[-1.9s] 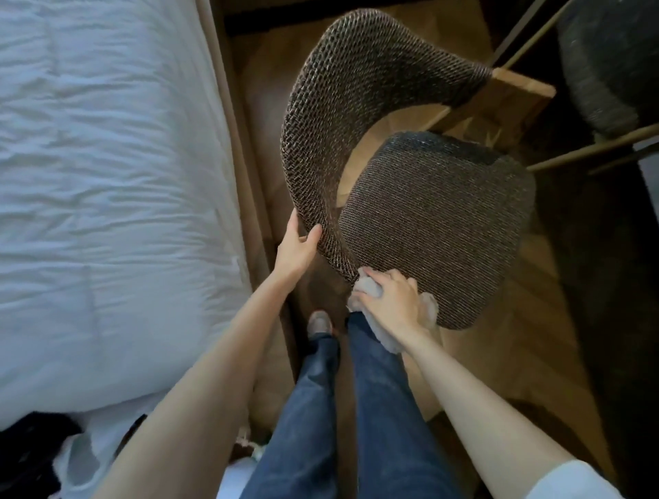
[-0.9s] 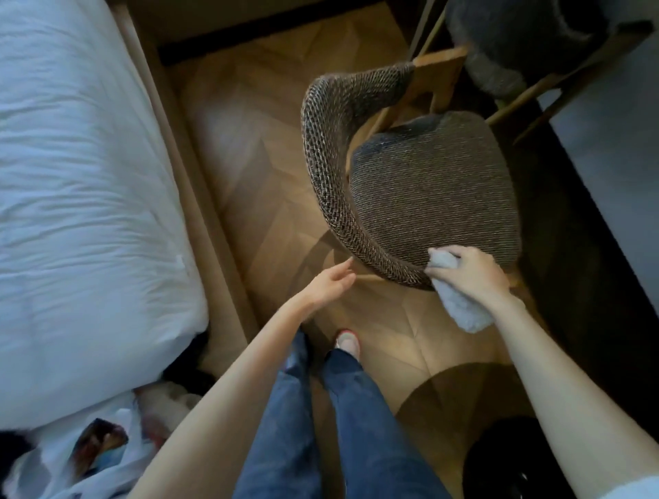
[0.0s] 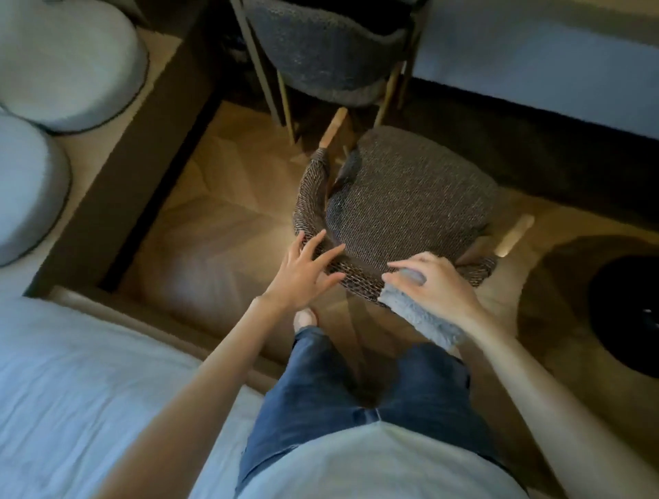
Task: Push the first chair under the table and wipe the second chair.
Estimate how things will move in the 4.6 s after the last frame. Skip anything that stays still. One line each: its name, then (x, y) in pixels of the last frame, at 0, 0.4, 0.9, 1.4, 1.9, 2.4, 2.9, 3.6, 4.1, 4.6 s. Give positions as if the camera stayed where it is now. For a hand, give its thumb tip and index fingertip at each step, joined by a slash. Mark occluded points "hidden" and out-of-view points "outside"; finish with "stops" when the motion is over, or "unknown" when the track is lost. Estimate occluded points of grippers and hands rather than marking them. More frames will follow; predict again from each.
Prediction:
gray cleaning rag: (418, 309) (402, 297) (458, 310) (489, 298) (537, 215) (632, 132) (635, 121) (593, 137) (585, 143) (550, 131)
woven fabric chair with wooden legs: (391, 216) (395, 223) (413, 227) (440, 214) (469, 163) (510, 118) (515, 115) (528, 109) stops
left hand: (340, 274)/(342, 243) (328, 271)/(328, 238) (371, 288)/(368, 259) (397, 262)/(406, 239) (445, 181)/(449, 161) (544, 114)/(538, 95) (533, 98)/(536, 79) (525, 95)/(528, 75) stops
right hand: (388, 277)/(388, 264) (351, 307)/(379, 281) (403, 317)/(425, 299) (445, 303)/(456, 268) (492, 219)/(497, 186) (586, 146)/(593, 115) (588, 132)/(608, 101) (570, 126)/(613, 103) (585, 139)/(613, 135) (544, 122)/(547, 129)

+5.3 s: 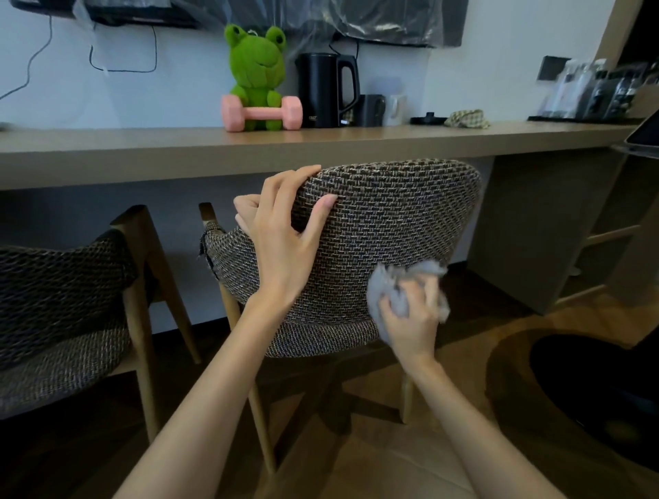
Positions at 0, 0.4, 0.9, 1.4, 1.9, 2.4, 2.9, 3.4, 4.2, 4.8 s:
gray cleaning rag: (402, 294) (385, 190) (358, 248) (343, 302) (341, 299) (321, 243) (312, 206) (318, 231) (276, 239) (285, 316)
left hand: (330, 190)/(317, 166) (294, 204)/(285, 178) (277, 220)/(271, 195) (267, 228)/(266, 203) (260, 233)/(260, 213) (252, 236)/(252, 217) (237, 241)/(239, 218) (282, 247)/(283, 214) (257, 260)/(250, 223) (258, 315)/(259, 303)
right hand: (387, 288)/(396, 277) (373, 175)/(388, 168) (352, 250)/(364, 241) (340, 304)/(347, 295) (319, 302)/(324, 298) (300, 245)/(306, 240) (293, 205)/(304, 189) (318, 246)/(322, 211) (282, 254)/(282, 221) (285, 324)/(282, 295)

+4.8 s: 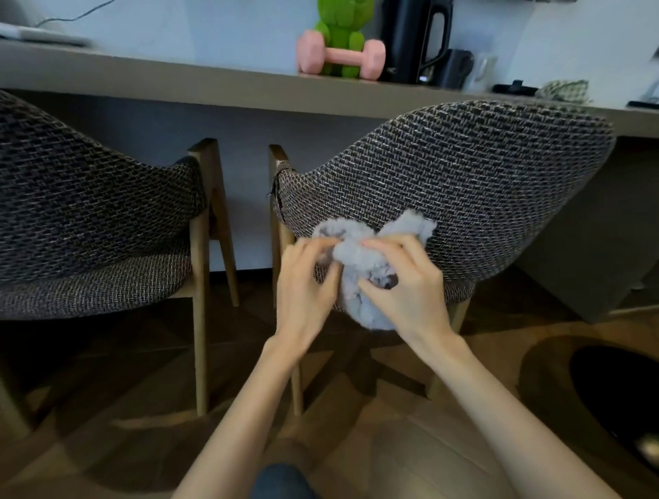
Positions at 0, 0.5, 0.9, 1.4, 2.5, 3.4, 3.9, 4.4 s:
gray cleaning rag: (366, 262) (362, 227) (348, 240) (356, 219) (341, 233) (286, 195) (275, 207) (319, 281)
left hand: (336, 257)/(339, 246) (336, 238)/(332, 210) (316, 251)/(315, 215) (321, 236)/(315, 206) (316, 227)/(307, 207) (290, 186)/(286, 183) (283, 200)/(285, 190) (312, 265)/(310, 253)
right hand: (364, 270)/(367, 239) (363, 245)/(371, 214) (342, 259)/(345, 230) (345, 240)/(347, 205) (378, 233)/(370, 197) (376, 242)/(372, 197) (368, 242)/(365, 194) (377, 246)/(372, 197)

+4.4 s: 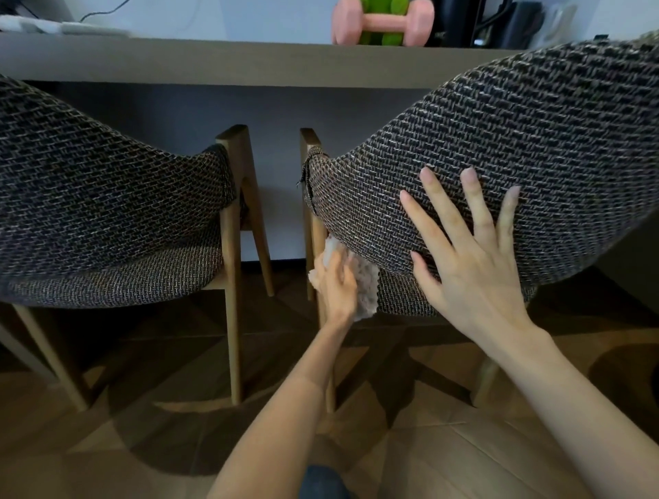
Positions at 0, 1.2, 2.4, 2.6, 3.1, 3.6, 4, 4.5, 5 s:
gray cleaning rag: (352, 278) (408, 260) (469, 313) (491, 319) (449, 313) (522, 310) (460, 319) (520, 312) (465, 327)
left hand: (345, 260)/(343, 246) (432, 271)/(433, 234) (488, 304)/(470, 280) (477, 302)/(465, 276) (421, 305)/(426, 282) (424, 303)/(429, 282) stops
right hand: (421, 242)/(417, 183) (535, 267)/(521, 242) (570, 373)/(572, 353) (554, 338)/(555, 312) (448, 323)/(449, 288) (530, 296)/(546, 278) (463, 319)/(472, 292) (540, 283)/(535, 261) (477, 318)/(471, 298)

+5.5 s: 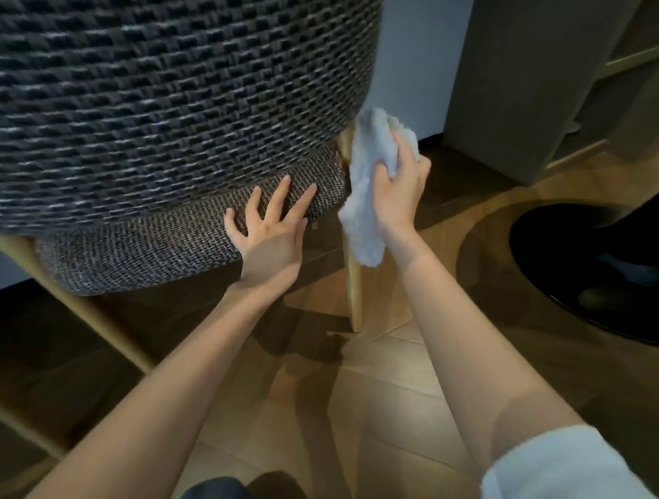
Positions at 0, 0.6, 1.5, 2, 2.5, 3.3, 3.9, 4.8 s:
gray cleaning rag: (369, 185) (361, 306) (355, 291) (352, 278) (341, 276) (12, 348) (12, 282) (160, 403)
left hand: (301, 215)/(308, 183) (314, 214)/(321, 178) (304, 216)/(320, 177) (301, 217)/(321, 175) (305, 222)/(319, 181) outside outside (156, 393)/(157, 383)
right hand: (384, 157)/(394, 130) (358, 280)/(356, 279) (357, 259)/(356, 259) (357, 253)/(358, 247) (341, 253)/(348, 237) outside (0, 264)/outside (151, 391)/(139, 399)

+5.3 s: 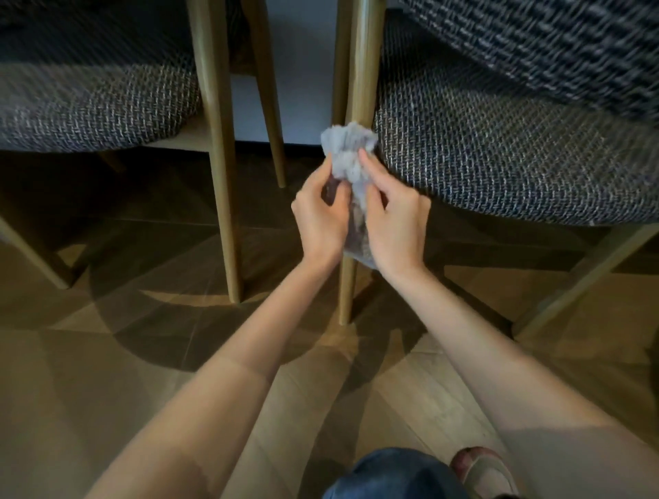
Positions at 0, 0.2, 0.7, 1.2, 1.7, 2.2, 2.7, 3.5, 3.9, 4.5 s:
gray cleaning rag: (352, 185) (357, 130) (348, 247) (293, 168) hidden hidden hidden hidden hidden hidden
woven fabric chair with wooden legs: (510, 118) (510, 118) (510, 118) (510, 118) (510, 118) outside outside hidden hidden hidden
left hand: (347, 182)/(344, 152) (344, 98)/(332, 63) (337, 215)/(334, 195) (274, 147)/(276, 130) unknown
right hand: (366, 184)/(366, 152) (379, 96)/(376, 49) (356, 214)/(348, 181) (319, 139)/(301, 80) unknown

